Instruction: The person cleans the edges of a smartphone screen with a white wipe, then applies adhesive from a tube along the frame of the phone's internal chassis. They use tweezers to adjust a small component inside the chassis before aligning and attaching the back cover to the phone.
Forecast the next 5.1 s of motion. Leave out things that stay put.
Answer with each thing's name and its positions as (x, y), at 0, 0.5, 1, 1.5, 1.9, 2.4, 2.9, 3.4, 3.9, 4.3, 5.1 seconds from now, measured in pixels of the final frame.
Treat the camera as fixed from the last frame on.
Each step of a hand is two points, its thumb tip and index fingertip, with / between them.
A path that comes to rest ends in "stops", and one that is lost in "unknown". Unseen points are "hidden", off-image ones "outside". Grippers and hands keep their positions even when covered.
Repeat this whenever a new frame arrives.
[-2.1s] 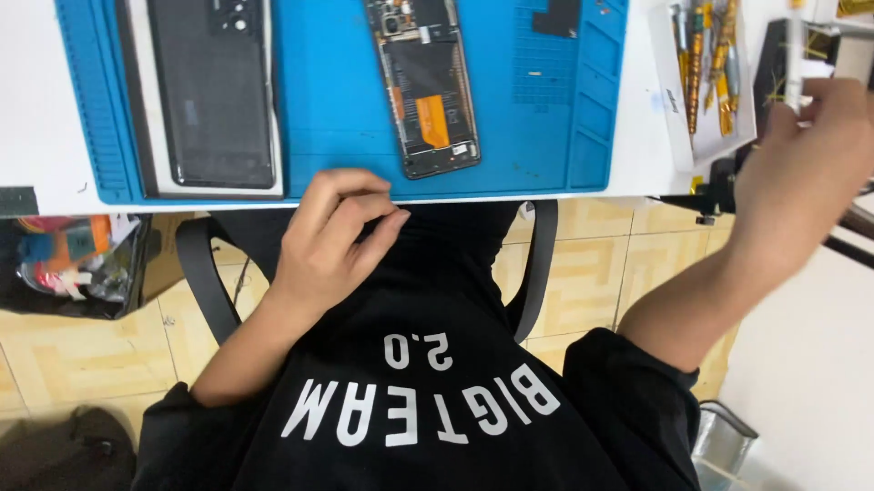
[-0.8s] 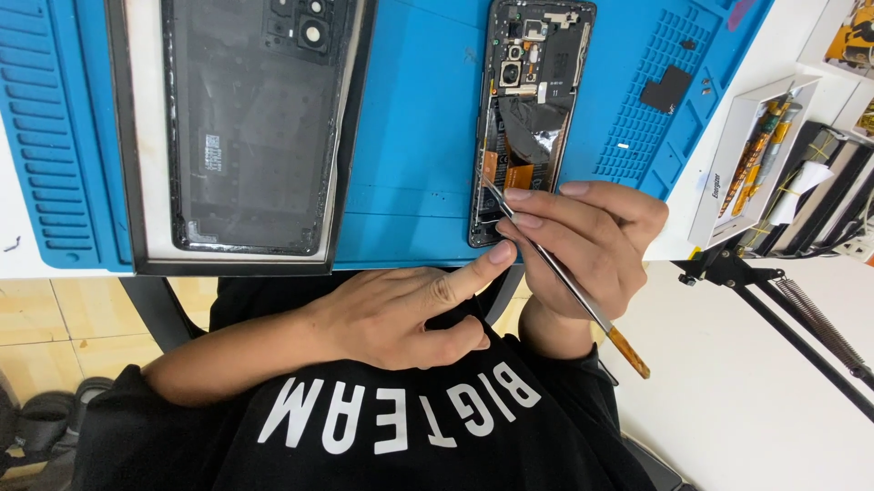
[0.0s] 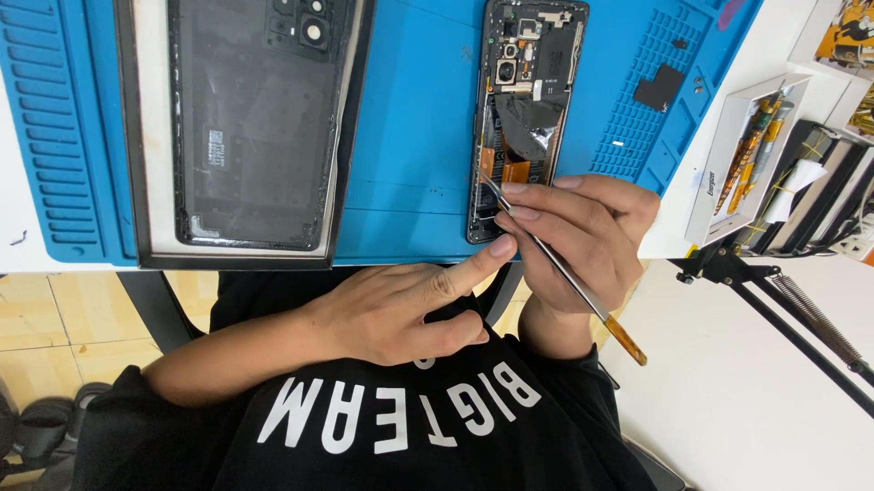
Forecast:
metal tweezers with orange taped end: (564, 271) (562, 271) (568, 267) (572, 260) (572, 262) (576, 265) (643, 317) (684, 456) (809, 301) (820, 254) (830, 252)
left hand: (468, 325)/(506, 237) (471, 326)/(506, 239) (470, 325)/(504, 241) (469, 328)/(503, 241) (470, 328)/(504, 240) (471, 328)/(505, 237) (472, 340)/(470, 305) (563, 416)/(575, 421) outside/(213, 479) outside (362, 276)/(302, 244)
right hand: (493, 212)/(519, 214) (497, 217)/(515, 214) (491, 214)/(521, 213) (495, 210)/(520, 207) (499, 209)/(522, 208) (503, 212)/(524, 210) (557, 294)/(574, 279) (591, 454)/(624, 452) (759, 305)/(746, 290) (779, 275)/(829, 267) (529, 389)/(523, 375)

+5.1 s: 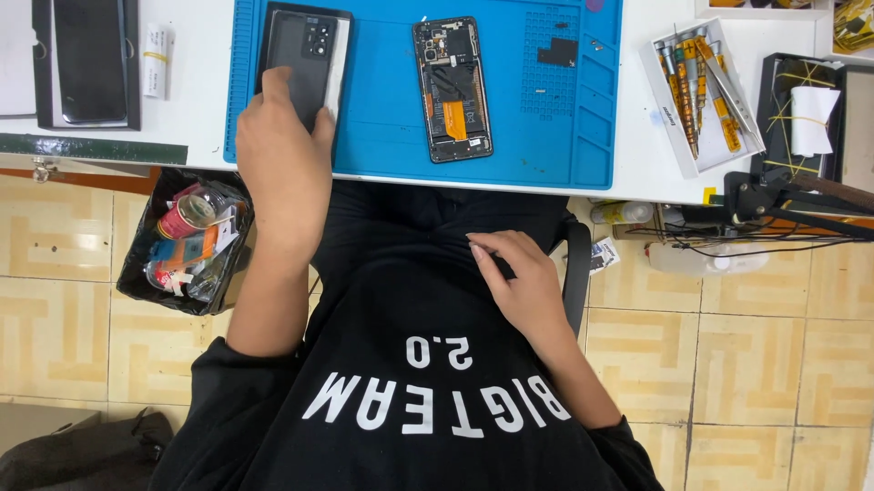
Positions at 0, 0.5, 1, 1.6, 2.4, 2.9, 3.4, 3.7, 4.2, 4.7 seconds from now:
gray phone back cover: (299, 78) (268, 50) (507, 154) (500, 166) (578, 175) (602, 160) (589, 168) (671, 127) (553, 69) (548, 68)
left hand: (320, 110)/(286, 75) (266, 107)/(217, 72) (466, 187)/(470, 150) (464, 198)/(467, 163) (530, 252)/(530, 192) (521, 237)/(512, 246) (526, 210)/(521, 237) (433, 164)/(442, 178) (382, 89)/(374, 68) (403, 59)/(387, 47)
right hand: (476, 253)/(468, 239) (438, 255)/(425, 217) (514, 199)/(538, 158) (518, 198)/(555, 149) (566, 208)/(584, 136) (673, 197)/(587, 123) (669, 208)/(588, 135) (720, 146)/(653, 83) (607, 57)/(544, 26) (591, 48)/(532, 22)

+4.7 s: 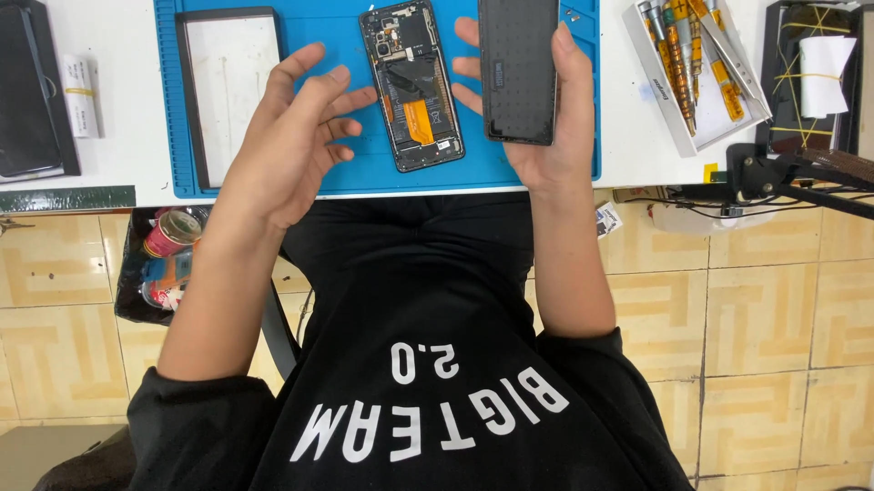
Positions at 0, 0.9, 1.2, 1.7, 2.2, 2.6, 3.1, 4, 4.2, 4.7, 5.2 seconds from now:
smartphone chassis: (412, 85) (422, 65) (423, 61) (414, 59) (401, 67) (394, 79) (379, 88) (380, 93) (387, 92) stops
gray phone back cover: (519, 52) (528, 49) (529, 49) (530, 43) (525, 48) (515, 47) (412, 88) (408, 93) (388, 94) (375, 93) (374, 95)
left hand: (341, 72)/(328, 51) (381, 44)/(397, 38) (370, 39)/(399, 27) (361, 46)/(390, 30) (355, 60)/(388, 34) (314, 59)/(382, 28) (299, 89)/(361, 33) (305, 98)/(366, 49) (305, 101)/(365, 47) (316, 101)/(358, 46) (332, 105)/(360, 49)
right hand: (561, 37)/(489, 7) (569, 39)/(499, 7) (571, 42)/(503, 9) (568, 40)/(505, 2) (569, 47)/(501, 3) (556, 49)/(489, 11) (403, 137)/(423, 70) (392, 135)/(417, 80) (383, 130)/(396, 80) (374, 127)/(384, 81) (370, 130)/(379, 81)

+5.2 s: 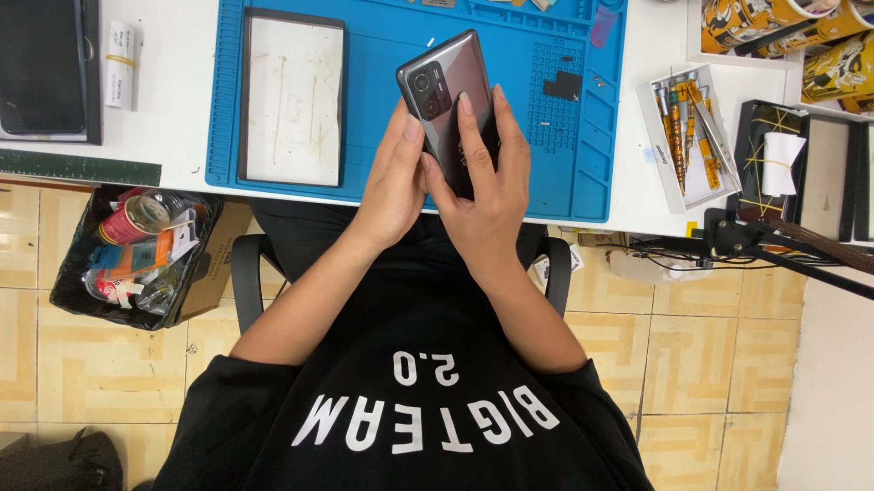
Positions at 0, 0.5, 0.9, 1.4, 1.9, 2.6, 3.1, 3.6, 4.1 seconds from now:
smartphone chassis: (451, 117) (451, 119) (449, 125) (470, 169) (509, 213) (496, 190) (504, 210) (487, 139) (475, 88)
gray phone back cover: (452, 117) (451, 119) (449, 125) (470, 176) (508, 219) (496, 197) (506, 218) (489, 140) (473, 91)
left hand: (420, 120)/(443, 75) (432, 121)/(443, 79) (440, 122)/(451, 92) (477, 203)/(471, 166) (484, 218)/(496, 206) (479, 221)/(466, 195) (481, 234)/(465, 226) (476, 186)/(464, 174) (466, 122)/(463, 101)
right hand: (434, 147)/(465, 107) (452, 155)/(483, 103) (480, 163)/(482, 132) (511, 206)/(524, 177) (536, 220)/(536, 202) (601, 155)/(580, 154) (583, 192)/(566, 154) (525, 156)/(533, 129) (507, 154)/(518, 123)

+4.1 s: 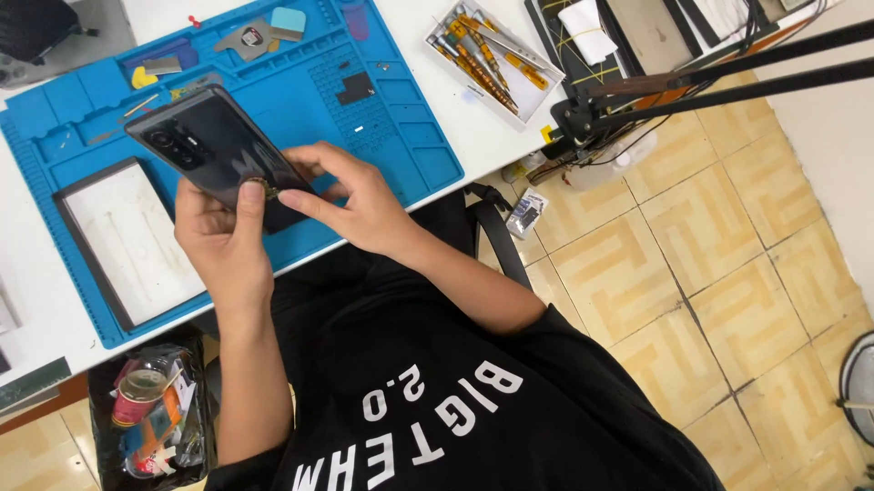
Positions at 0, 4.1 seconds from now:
smartphone chassis: (225, 157) (190, 176)
gray phone back cover: (225, 160) (190, 176)
left hand: (252, 183)/(235, 169) (217, 193)/(188, 166)

